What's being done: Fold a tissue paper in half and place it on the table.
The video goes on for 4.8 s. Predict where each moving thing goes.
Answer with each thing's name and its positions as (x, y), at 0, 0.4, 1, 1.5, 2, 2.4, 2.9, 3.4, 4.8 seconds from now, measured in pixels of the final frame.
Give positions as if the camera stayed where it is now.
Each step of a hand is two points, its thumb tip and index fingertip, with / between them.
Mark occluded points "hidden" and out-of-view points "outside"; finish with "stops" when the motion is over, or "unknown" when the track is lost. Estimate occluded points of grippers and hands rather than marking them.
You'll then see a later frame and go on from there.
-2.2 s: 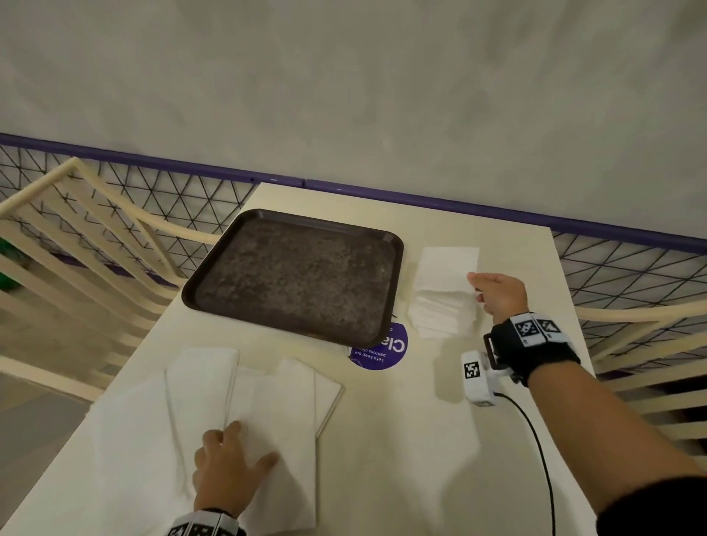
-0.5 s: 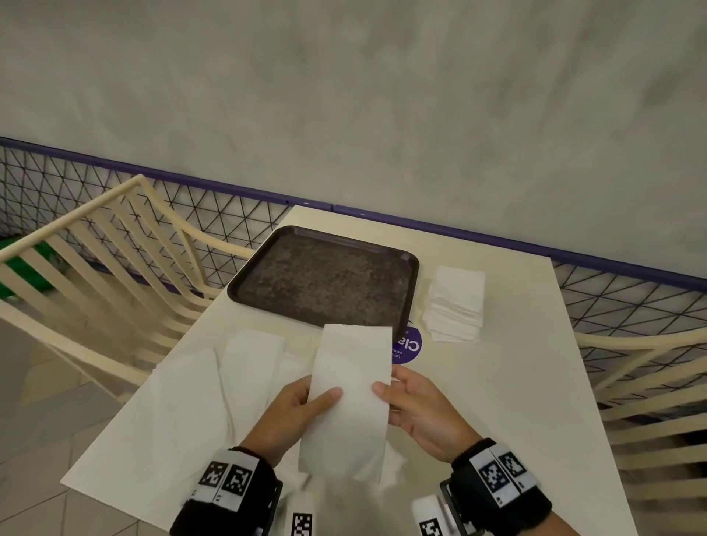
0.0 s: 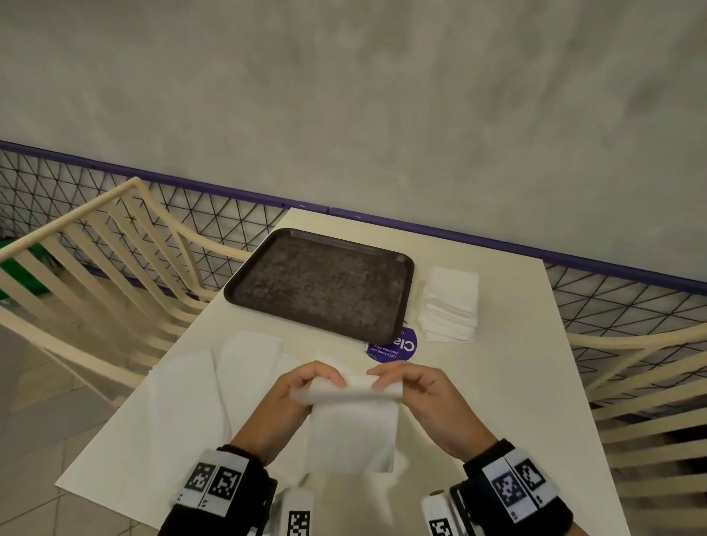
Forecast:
white tissue paper: (352, 420) (358, 423) (356, 418) (382, 408) (388, 419) (391, 418) (390, 360) (452, 285) (451, 290)
white tissue paper: (184, 414) (184, 414) (184, 414) (184, 414) (184, 414) (184, 414) (184, 414) (182, 386) (314, 391)
left hand: (336, 384)/(348, 389) (329, 375)/(346, 360) (349, 372)/(348, 367) (388, 389)/(385, 379) (364, 392)/(362, 394) (401, 398)/(393, 392) (349, 356)/(353, 360) (247, 403)/(217, 393) (289, 380)/(296, 378)
right hand: (384, 391)/(370, 387) (404, 398)/(401, 410) (400, 408)/(380, 369) (388, 377)/(383, 375) (405, 387)/(400, 386) (396, 387)/(393, 381) (417, 357)/(417, 355) (474, 293)/(473, 297) (335, 369)/(329, 376)

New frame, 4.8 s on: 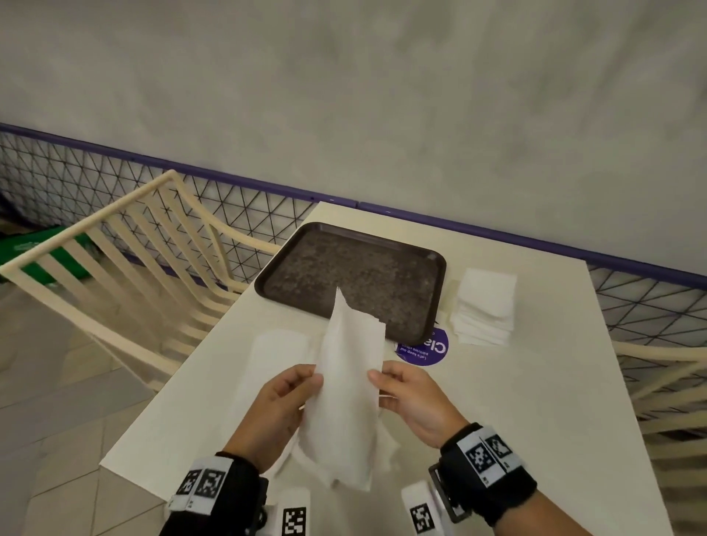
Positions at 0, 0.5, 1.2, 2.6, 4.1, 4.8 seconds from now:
white tissue paper: (348, 392) (418, 410) (405, 401) (417, 416) (419, 421) (432, 417)
white tissue paper: (326, 425) (352, 418) (353, 456) stops
left hand: (324, 380)/(330, 378) (343, 417)/(342, 426) (399, 385)/(390, 366) (388, 384)/(406, 381) (424, 388)/(413, 392) (421, 388)/(412, 372)
right hand: (369, 370)/(361, 377) (440, 398)/(448, 404) (432, 391)/(419, 383) (442, 390)/(432, 390) (430, 388)/(423, 391) (452, 382)/(446, 386)

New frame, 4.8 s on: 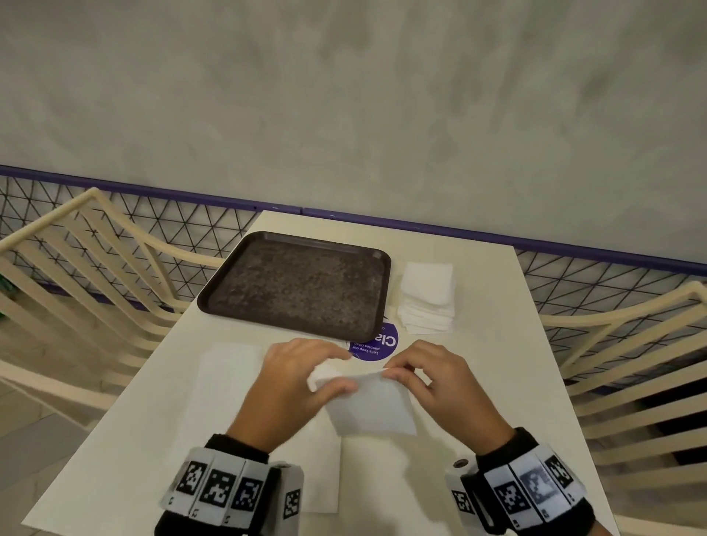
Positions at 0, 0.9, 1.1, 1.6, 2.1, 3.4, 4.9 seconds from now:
white tissue paper: (370, 404) (359, 372) (397, 305) (427, 283) stops
white tissue paper: (316, 464) (316, 464) (316, 464) (316, 464) (319, 438) (366, 397) (355, 398)
left hand: (358, 379)/(352, 365) (340, 347)/(347, 349) (304, 375)/(302, 367) (301, 426)/(282, 406) (312, 391)/(295, 397) (366, 378)/(352, 393) (344, 371)/(355, 369)
right hand: (388, 369)/(385, 374) (380, 361)/(381, 359) (424, 307)/(427, 306) (444, 285)/(450, 288) (357, 372)/(363, 372) (347, 400)/(364, 396) (383, 384)/(373, 372)

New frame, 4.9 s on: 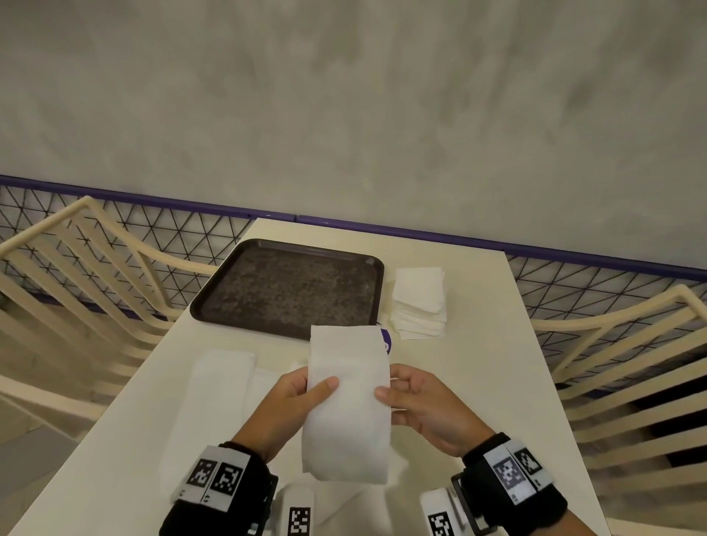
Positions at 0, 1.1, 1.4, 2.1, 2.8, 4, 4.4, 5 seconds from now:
white tissue paper: (348, 403) (357, 425) (358, 421) (360, 426) (355, 408) (334, 444) (345, 444) (347, 424)
left hand: (335, 376)/(346, 374) (353, 362)/(355, 385) (363, 386)/(353, 393) (371, 391)/(367, 387) (352, 372)/(354, 347) (324, 378)/(325, 385) (351, 406)/(360, 396) (339, 375)/(338, 375)
right hand: (374, 388)/(364, 377) (391, 380)/(393, 401) (387, 385)/(373, 355) (362, 383)/(358, 383) (372, 380)/(373, 381) (369, 420)/(379, 409) (373, 403)/(379, 403) (381, 400)/(392, 399)

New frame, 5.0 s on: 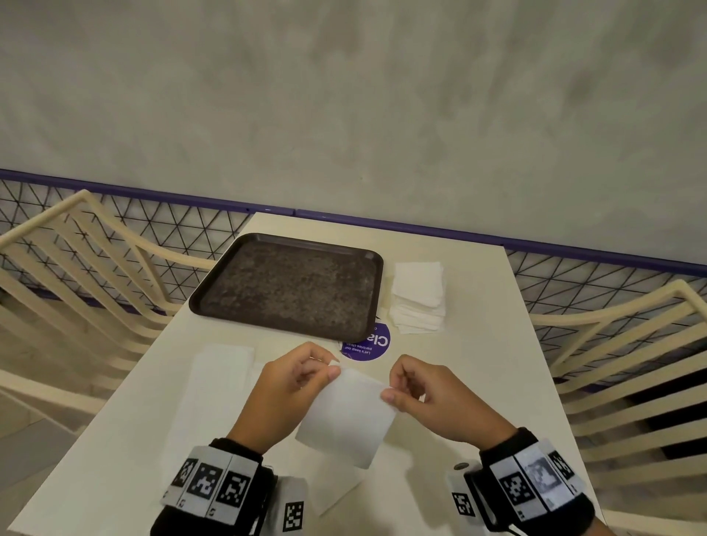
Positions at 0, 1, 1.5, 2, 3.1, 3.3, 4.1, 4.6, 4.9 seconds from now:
white tissue paper: (346, 417) (390, 402) (407, 285) (419, 280) stops
white tissue paper: (329, 482) (329, 482) (329, 482) (329, 482) (346, 385) (346, 384) (350, 417) (343, 409) (338, 414)
left hand: (338, 369)/(337, 368) (364, 411)/(385, 372) (322, 393)/(313, 362) (306, 400)/(284, 372) (326, 382)/(316, 396) (318, 381)/(333, 386) (315, 368)/(320, 386) (336, 389)/(336, 363) (336, 387)/(336, 389)
right hand: (380, 394)/(391, 392) (382, 377)/(387, 381) (429, 289)/(432, 287) (436, 281)/(449, 284) (359, 371)/(349, 364) (366, 374)/(351, 365) (385, 376)/(374, 392) (356, 374)/(352, 376) (348, 380)/(344, 381)

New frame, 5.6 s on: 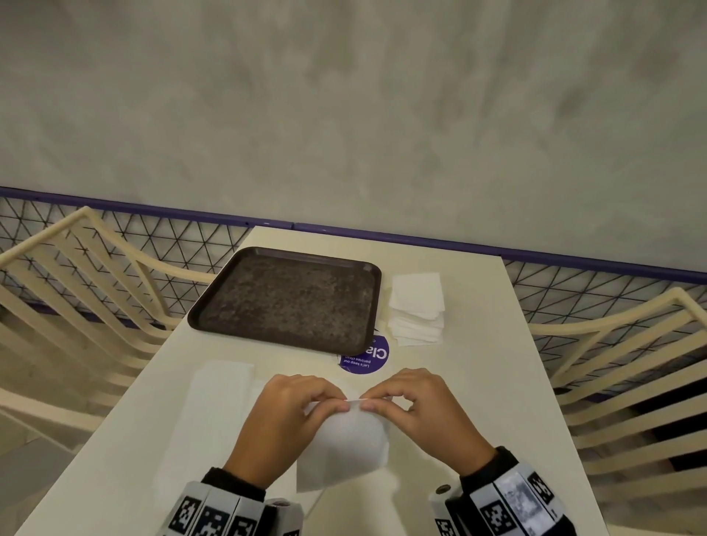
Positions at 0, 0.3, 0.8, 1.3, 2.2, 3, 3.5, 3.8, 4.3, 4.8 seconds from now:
white tissue paper: (344, 444) (349, 416) (407, 315) (420, 291) stops
white tissue paper: (296, 495) (296, 495) (296, 495) (296, 495) (324, 411) (336, 397) (339, 404) (347, 435) (343, 433) (352, 428)
left hand: (347, 403)/(347, 411) (339, 381)/(343, 385) (295, 407)/(295, 403) (300, 452)/(291, 417) (305, 425)/(305, 420) (322, 388)/(335, 399) (323, 387)/(338, 374) (313, 388)/(328, 400) (308, 383)/(318, 393) (360, 392)/(352, 406)
right hand: (358, 405)/(356, 401) (371, 409)/(368, 387) (425, 319)/(428, 319) (438, 291)/(443, 296) (352, 416)/(372, 400) (358, 386)/(346, 384) (370, 386)/(355, 377) (380, 386)/(376, 392) (387, 381)/(391, 396) (387, 385)/(387, 393)

